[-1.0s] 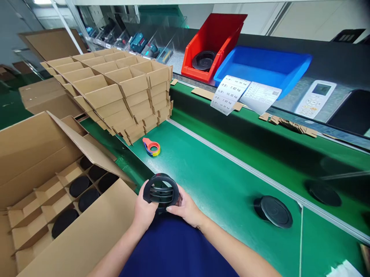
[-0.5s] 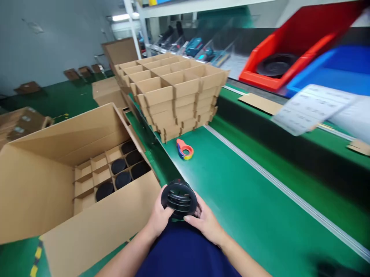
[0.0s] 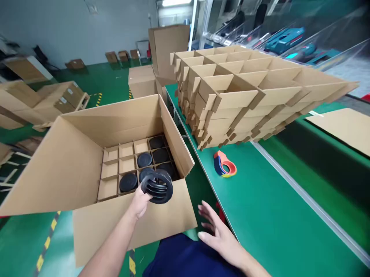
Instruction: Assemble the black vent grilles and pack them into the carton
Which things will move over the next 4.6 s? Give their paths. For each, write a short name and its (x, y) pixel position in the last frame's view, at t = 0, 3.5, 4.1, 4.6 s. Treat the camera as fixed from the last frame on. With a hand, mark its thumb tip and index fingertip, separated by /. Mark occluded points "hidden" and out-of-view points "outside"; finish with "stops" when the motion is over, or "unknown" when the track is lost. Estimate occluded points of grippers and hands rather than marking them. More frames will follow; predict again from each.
black round vent grille: hidden outside outside (300, 276)
left hand: (159, 192)/(155, 181) (253, 242)/(237, 223) outside/(298, 270) (282, 264)/(265, 236)
right hand: (200, 230)/(201, 202) outside outside outside

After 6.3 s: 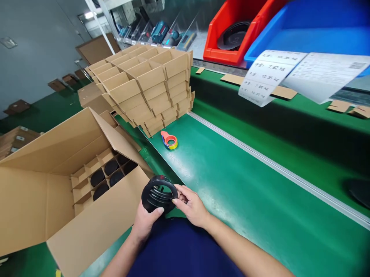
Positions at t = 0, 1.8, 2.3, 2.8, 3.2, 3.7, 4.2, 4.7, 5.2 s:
right hand: (174, 200)/(170, 186) (162, 270)/(169, 261) unknown

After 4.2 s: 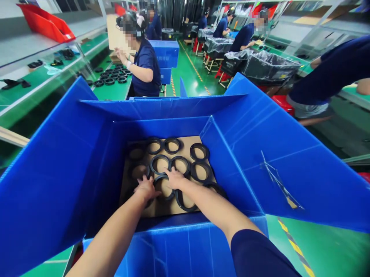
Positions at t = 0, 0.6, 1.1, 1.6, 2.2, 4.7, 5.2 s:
bunch of black plastic rings: (162, 181) (159, 181) (168, 175) hidden outside hidden hidden
left hand: (160, 194)/(151, 178) (151, 182)/(153, 176) (157, 198)/(160, 179) unknown
right hand: (169, 185)/(165, 168) (167, 174)/(161, 169) unknown

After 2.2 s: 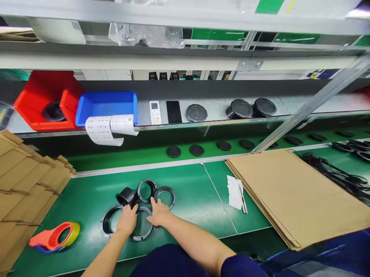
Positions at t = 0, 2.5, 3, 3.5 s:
left hand: (133, 214)/(137, 204) outside outside outside
right hand: (145, 216)/(152, 196) outside unknown

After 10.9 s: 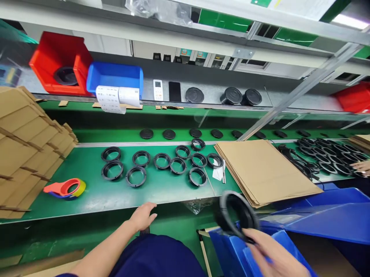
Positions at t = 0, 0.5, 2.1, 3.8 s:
black plastic ring: hidden (157, 180) (159, 165) (159, 165)
black round louver disc: (147, 134) (147, 134) (140, 130) (111, 151)
left hand: (155, 215)/(156, 206) (134, 203)/(133, 199) (146, 134)/(136, 127) (119, 158)/(113, 158)

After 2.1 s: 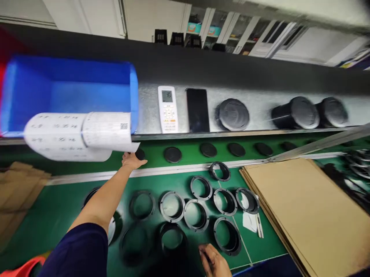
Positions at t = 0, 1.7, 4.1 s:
black round louver disc: (138, 155) (93, 200) (93, 200)
black round louver disc: (172, 155) hidden (101, 231)
black round louver disc: (208, 150) (208, 150) (192, 152)
left hand: (146, 161)/(132, 149) (102, 226)/(93, 219) (116, 224)/(96, 218)

